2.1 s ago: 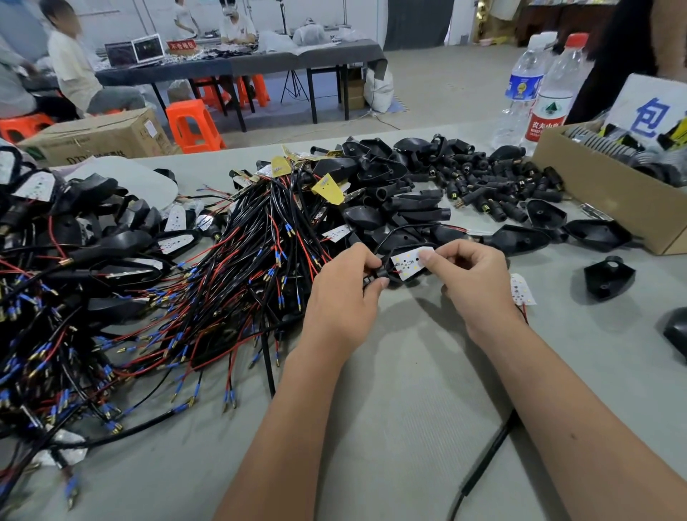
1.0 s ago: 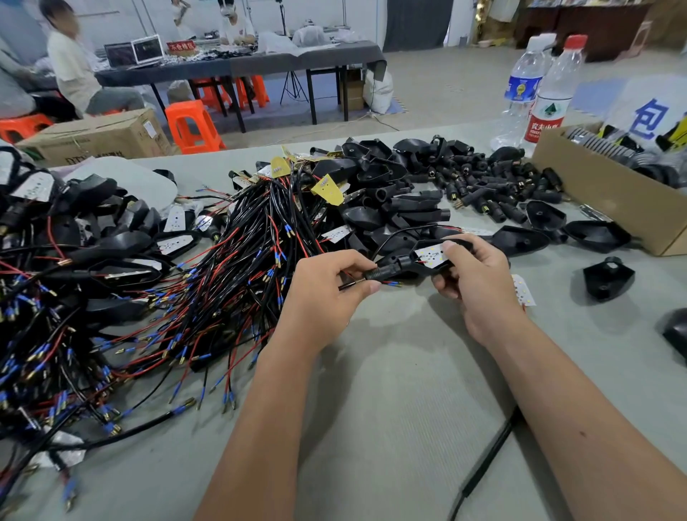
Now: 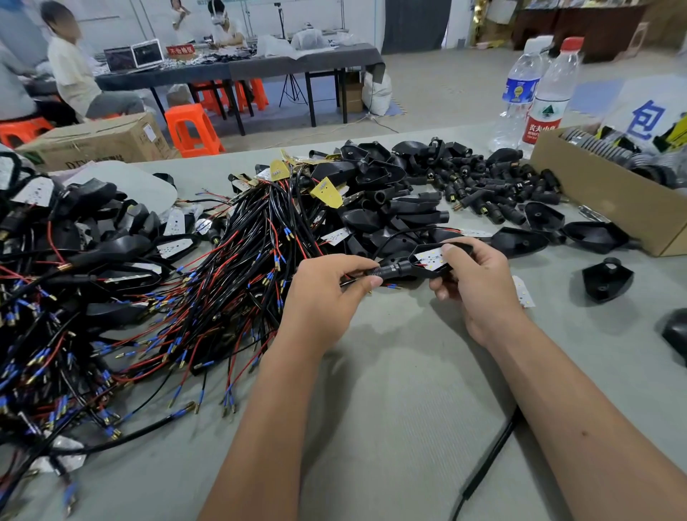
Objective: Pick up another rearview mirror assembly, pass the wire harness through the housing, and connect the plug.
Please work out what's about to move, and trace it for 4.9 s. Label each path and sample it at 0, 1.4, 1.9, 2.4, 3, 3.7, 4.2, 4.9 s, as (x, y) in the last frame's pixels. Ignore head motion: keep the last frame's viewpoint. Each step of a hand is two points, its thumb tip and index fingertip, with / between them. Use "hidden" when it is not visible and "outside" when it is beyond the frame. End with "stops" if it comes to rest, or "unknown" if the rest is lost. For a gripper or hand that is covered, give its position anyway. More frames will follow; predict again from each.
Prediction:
black mirror assembly with white LED board, stem and cable: (426, 262) (427, 257) (426, 259) (436, 247) (444, 255) (444, 247) (444, 247) (468, 264)
left hand: (373, 277)/(375, 265) (377, 276)/(377, 261) (374, 272)/(375, 278) (379, 281)/(386, 269) (399, 290)/(403, 278) (380, 288)/(382, 283) (376, 270)/(378, 277) (309, 285)/(322, 292)
right hand: (442, 250)/(437, 252) (452, 233)/(425, 251) (452, 237)/(424, 254) (418, 247)/(416, 229) (419, 242)/(426, 258) (424, 242)/(410, 254) (414, 255)/(408, 254) (455, 243)/(509, 212)

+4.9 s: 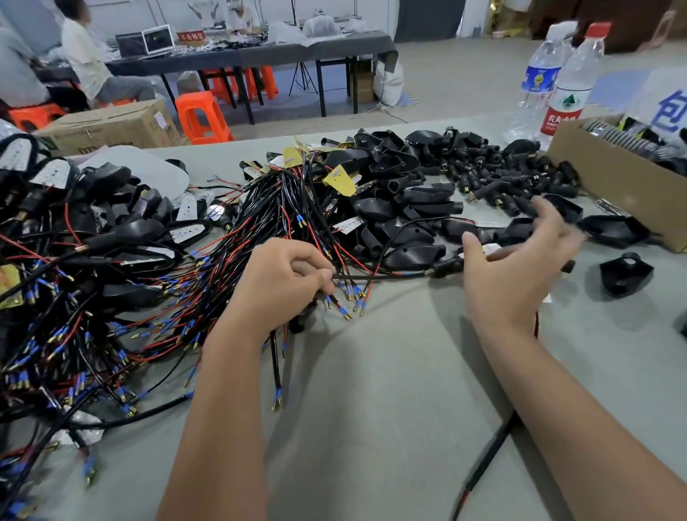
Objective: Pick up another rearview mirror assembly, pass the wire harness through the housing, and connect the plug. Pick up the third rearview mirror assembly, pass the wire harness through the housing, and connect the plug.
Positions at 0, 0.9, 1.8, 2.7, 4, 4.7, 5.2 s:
black mirror assembly with white LED board, stem and cable: (483, 255) (492, 250) (483, 218) outside hidden hidden hidden
wire harness with LED board and red and black leads: hidden hidden hidden hidden (321, 231) (343, 237) (452, 203)
left hand: (321, 272)/(334, 280) (327, 261)/(321, 263) (241, 233)/(250, 223) outside (295, 208)/(281, 199) (279, 199)/(275, 229) (365, 203)/(371, 185)
right hand: (470, 233)/(527, 203) (384, 270)/(381, 269) (431, 249)/(424, 228) outside (329, 243)/(331, 248) (365, 260)/(382, 263) (440, 215)/(451, 231)

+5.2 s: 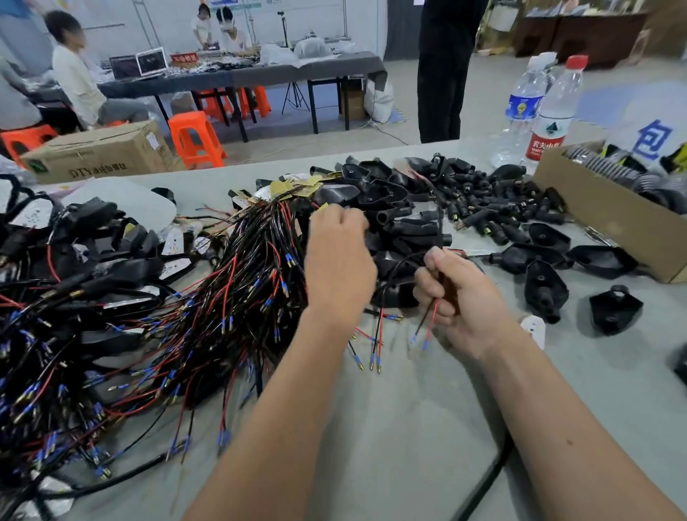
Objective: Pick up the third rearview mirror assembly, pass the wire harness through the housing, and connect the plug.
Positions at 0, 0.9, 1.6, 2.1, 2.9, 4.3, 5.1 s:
wire harness with LED board and red and black leads: (439, 242) (446, 273) (455, 277) (479, 272) (482, 275) (493, 286) (365, 304)
black plastic mirror housing: (352, 250) (332, 266) (339, 305) (374, 298) (386, 301) (441, 276) (456, 281)
left hand: (352, 239)/(358, 222) (306, 273)/(318, 273) (336, 310)/(346, 295) (393, 313)/(374, 304) (363, 288)/(353, 337) (362, 307)/(377, 305) (292, 280)/(293, 273)
right hand: (428, 253)/(439, 270) (394, 312)/(407, 292) (396, 302)/(413, 297) (398, 298)/(415, 295) (405, 288)/(423, 288) (399, 291)/(413, 271) (440, 272)/(432, 274)

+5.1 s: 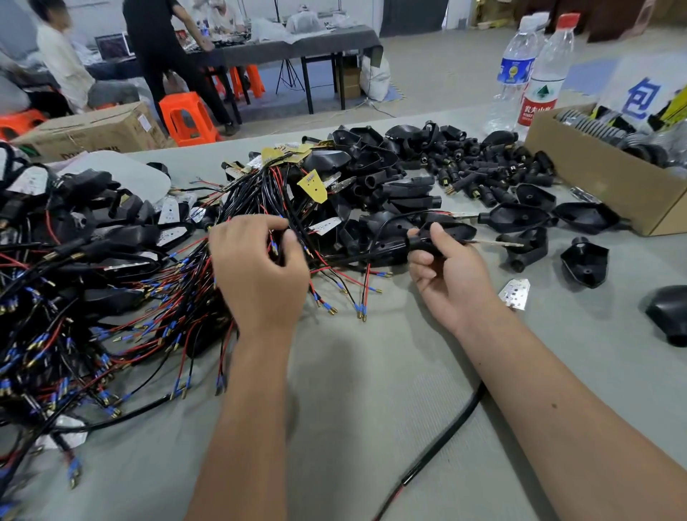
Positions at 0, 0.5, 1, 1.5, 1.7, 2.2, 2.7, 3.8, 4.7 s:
wire harness with LED board and red and black leads: (354, 259) (367, 259) (372, 264) (364, 265) (355, 261) (356, 258) (360, 252) (364, 213) (366, 251)
black plastic mirror housing: (442, 236) (438, 234) (439, 236) (454, 232) (456, 232) (451, 233) (452, 231) (417, 284) (454, 312)
left hand: (283, 234)/(283, 228) (365, 260)/(373, 258) (353, 270)/(361, 264) (326, 272)/(330, 272) (302, 271)/(314, 277) (314, 261)/(319, 274) (316, 257)/(327, 254) (337, 222)/(318, 200) (302, 185)/(330, 192)
right hand: (426, 228)/(419, 230) (416, 230)/(417, 234) (423, 215)/(418, 234) (458, 215)/(437, 222) (461, 215)/(450, 228) (454, 216)/(445, 227) (454, 213)/(449, 229) (409, 272)/(446, 294) (464, 197)/(458, 198)

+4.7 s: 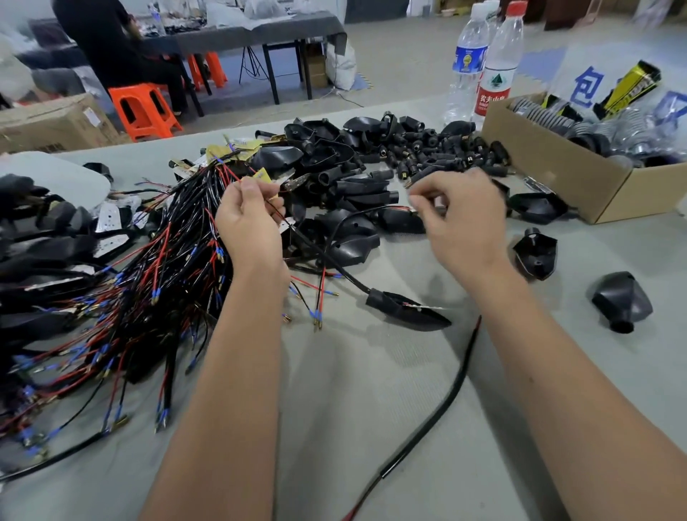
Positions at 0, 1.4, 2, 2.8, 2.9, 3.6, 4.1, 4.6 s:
wire harness with LED board and red and black leads: (320, 254) (282, 336) (289, 333) (285, 336) (289, 335) (322, 323) (346, 311) (348, 314)
black plastic mirror housing: (411, 312) (346, 447) (348, 455) (348, 454) (348, 458) (342, 458) (343, 447) (345, 445)
black stem plug with brass threaded tip: hidden (362, 241) (363, 239) (359, 246) (358, 245) (367, 233) (390, 216) (390, 215)
left hand: (246, 186)/(275, 193) (315, 247)/(314, 256) (320, 248)/(320, 255) (321, 252)/(321, 259) (326, 250)/(325, 258) (340, 238)/(333, 234) (345, 255)/(345, 249) (354, 265)/(348, 257)
right hand: (416, 193)/(410, 195) (366, 237)/(356, 233) (366, 229)/(361, 234) (359, 232)/(358, 236) (354, 236)/(359, 237) (361, 240)/(365, 221) (383, 221)/(385, 202) (386, 214)/(385, 200)

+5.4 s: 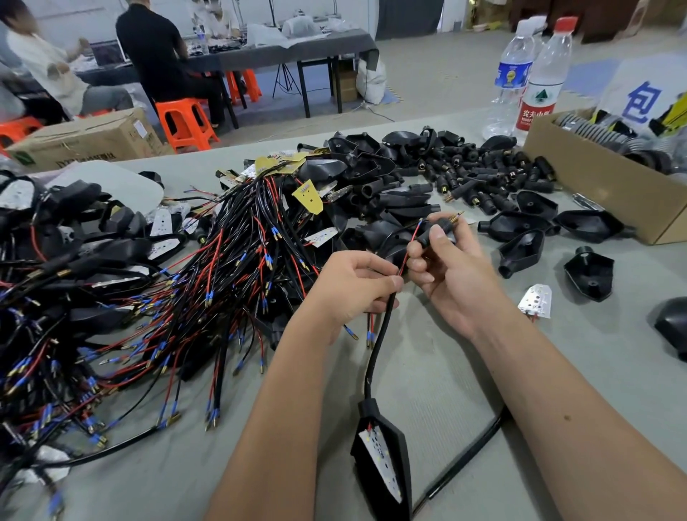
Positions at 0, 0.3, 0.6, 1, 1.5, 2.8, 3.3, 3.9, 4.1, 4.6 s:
wire harness with LED board and red and black leads: (383, 328) (384, 333) (391, 328) (388, 330) (376, 334) (405, 330) (405, 331) (397, 330) (407, 326) (405, 327)
black stem plug with brass threaded tip: (436, 230) (424, 238) (426, 236) (414, 245) (407, 251) (424, 241) (423, 241) (418, 241) (425, 239) (423, 239)
left hand: (398, 278)/(396, 274) (386, 259)/(386, 250) (398, 273)/(392, 259) (396, 271)/(393, 262) (392, 267)/(400, 252) (402, 257)/(408, 252) (397, 259)/(394, 253) (387, 245)/(379, 246) (382, 256)/(386, 260) (393, 259)/(398, 262)
right hand: (429, 230)/(427, 222) (431, 223)/(417, 227) (436, 219)/(427, 224) (419, 228)/(405, 229) (408, 234)/(400, 240) (433, 220)/(418, 229) (430, 222)/(417, 233) (423, 226)/(415, 232) (429, 225)/(420, 231) (430, 224)/(420, 228)

